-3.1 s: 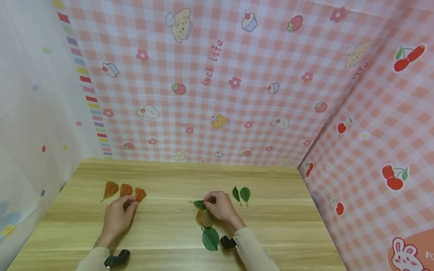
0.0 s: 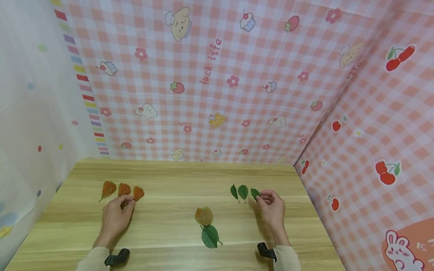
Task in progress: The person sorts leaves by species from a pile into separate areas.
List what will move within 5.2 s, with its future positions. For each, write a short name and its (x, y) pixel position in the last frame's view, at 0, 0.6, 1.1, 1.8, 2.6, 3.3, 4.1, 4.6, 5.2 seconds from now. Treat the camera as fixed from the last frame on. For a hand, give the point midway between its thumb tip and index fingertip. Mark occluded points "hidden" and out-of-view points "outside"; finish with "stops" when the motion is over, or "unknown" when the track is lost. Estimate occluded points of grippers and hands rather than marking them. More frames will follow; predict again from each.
left hand: (137, 198) (137, 198) (137, 198) (138, 198) (137, 198) (139, 198) (139, 198) (140, 202) (178, 210)
right hand: (256, 193) (257, 194) (256, 193) (253, 192) (251, 191) (251, 191) (253, 188) (255, 191) (234, 209)

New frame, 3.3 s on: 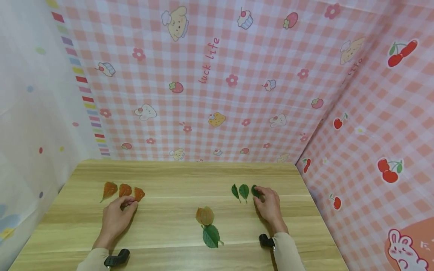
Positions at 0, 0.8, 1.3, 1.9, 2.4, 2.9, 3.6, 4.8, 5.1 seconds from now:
small orange leaf: (199, 214) (199, 214) (199, 214) (199, 214) (199, 214) (199, 214) (201, 212) (198, 204) (197, 202)
left hand: (139, 198) (139, 198) (141, 202) (178, 210) (194, 206) (199, 203) (200, 204) (196, 199) (193, 199)
right hand: (252, 190) (254, 187) (256, 191) (235, 208) (219, 225) (215, 233) stops

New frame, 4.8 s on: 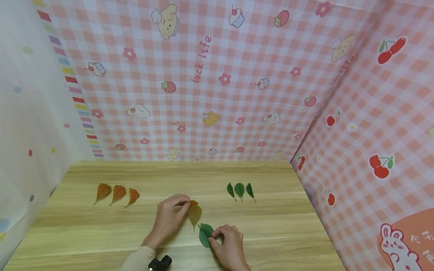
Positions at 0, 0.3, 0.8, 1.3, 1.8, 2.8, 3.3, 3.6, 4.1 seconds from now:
small orange leaf: (193, 204) (192, 202) (184, 197) (167, 197) (149, 198) stops
broad green leaf: (206, 234) (206, 234) (206, 233) (206, 234) (206, 234) (207, 233) (213, 229) (218, 226) (228, 223)
left hand: (191, 199) (188, 199) (183, 201) (166, 197) (151, 198) (148, 197) stops
right hand: (209, 234) (209, 235) (209, 235) (209, 234) (209, 234) (210, 233) (216, 225) (221, 220) (229, 213)

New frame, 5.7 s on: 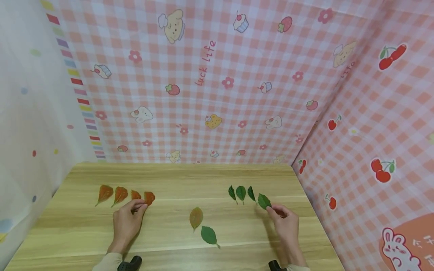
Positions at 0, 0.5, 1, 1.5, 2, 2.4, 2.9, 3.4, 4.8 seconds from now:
broad green leaf: (264, 201) (265, 193) (262, 193) stops
left hand: (149, 199) (149, 199) (149, 199) (149, 199) (149, 199) (149, 200) (149, 200) (147, 201) (193, 223)
right hand: (264, 203) (265, 197) (262, 194) (261, 194) (261, 193) (260, 193) (260, 193) (263, 192) (217, 238)

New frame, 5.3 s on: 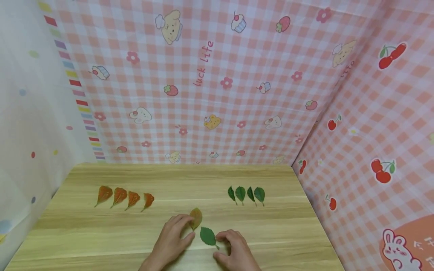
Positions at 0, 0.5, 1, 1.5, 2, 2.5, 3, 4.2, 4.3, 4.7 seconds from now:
orange leaf with yellowish underside: (196, 218) (196, 217) (196, 217) (196, 217) (196, 215) (188, 208) (182, 204) (163, 204) stops
left hand: (194, 222) (195, 222) (196, 222) (197, 223) (196, 220) (187, 215) (179, 213) (165, 207) (165, 207) (164, 203)

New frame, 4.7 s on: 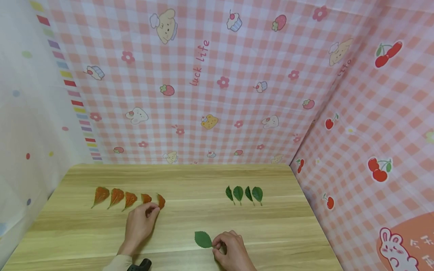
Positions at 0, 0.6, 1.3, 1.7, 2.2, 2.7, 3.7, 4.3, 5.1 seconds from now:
oval green leaf: (203, 239) (201, 243) (213, 232) (225, 225) (246, 208) (270, 196) stops
right hand: (212, 244) (211, 244) (222, 233) (233, 227) (251, 213) (272, 202) stops

